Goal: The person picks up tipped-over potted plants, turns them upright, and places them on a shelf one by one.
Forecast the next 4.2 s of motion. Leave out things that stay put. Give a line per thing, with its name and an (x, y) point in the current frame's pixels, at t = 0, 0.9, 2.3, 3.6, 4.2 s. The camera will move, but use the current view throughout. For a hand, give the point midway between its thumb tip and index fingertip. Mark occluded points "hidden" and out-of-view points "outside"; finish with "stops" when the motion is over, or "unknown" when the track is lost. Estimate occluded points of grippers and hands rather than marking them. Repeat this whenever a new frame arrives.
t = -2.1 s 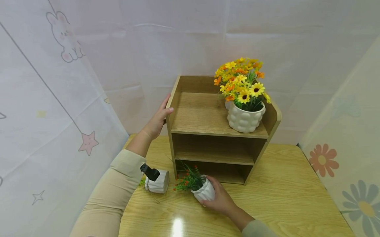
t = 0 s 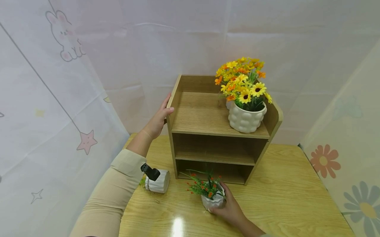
white ribbed pot with small red-orange flowers and long grass: (213, 197) (214, 199) (211, 192) (213, 173) (216, 157)
right hand: (219, 197) (221, 200) (218, 192) (220, 170) (223, 153)

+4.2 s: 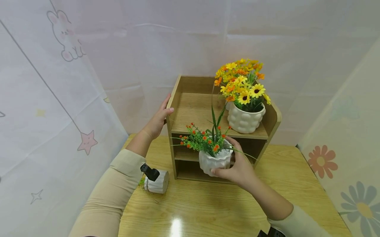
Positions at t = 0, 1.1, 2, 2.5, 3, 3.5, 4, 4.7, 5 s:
white ribbed pot with small red-orange flowers and long grass: (215, 157) (209, 130) (204, 114) (204, 107) (204, 102) stops
right hand: (222, 153) (216, 123) (211, 107) (211, 101) (210, 96) stops

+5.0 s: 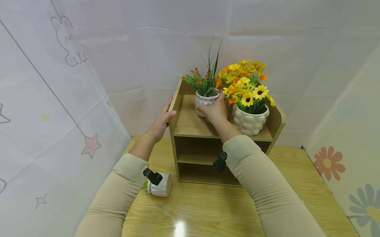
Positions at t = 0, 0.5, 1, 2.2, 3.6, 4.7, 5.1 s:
right hand: (213, 96) (214, 96) (213, 98) (197, 122) (173, 158) (163, 174) (162, 176)

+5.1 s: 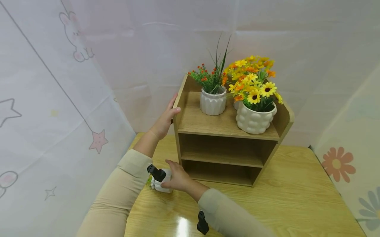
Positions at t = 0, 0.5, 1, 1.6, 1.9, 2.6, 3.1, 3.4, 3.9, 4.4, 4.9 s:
white ribbed pot with twine and a yellow-orange flower sprig: (161, 182) (162, 181) (161, 180) (162, 180) (162, 180) (168, 184) (175, 186) (180, 187) (184, 188) (185, 190) (187, 190)
right hand: (166, 173) (165, 175) (164, 179) (167, 180) (167, 181) (175, 186) (182, 188) (187, 188) (191, 189) (192, 190) (194, 192)

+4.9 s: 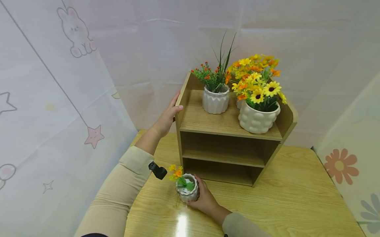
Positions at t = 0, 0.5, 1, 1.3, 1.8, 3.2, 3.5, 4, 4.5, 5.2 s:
white ribbed pot with twine and a yellow-orange flower sprig: (188, 188) (189, 188) (189, 189) (189, 189) (189, 189) (197, 177) (199, 174) (203, 167) (207, 159) (212, 140)
right hand: (195, 190) (196, 190) (196, 190) (195, 190) (193, 190) (202, 178) (204, 175) (209, 168) (214, 157) (219, 137)

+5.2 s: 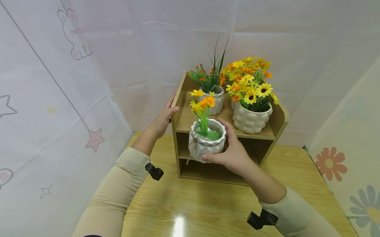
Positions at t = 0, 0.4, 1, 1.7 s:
white ribbed pot with twine and a yellow-orange flower sprig: (207, 140) (208, 128) (206, 117) (206, 114)
right hand: (214, 137) (215, 124) (213, 111) (212, 109)

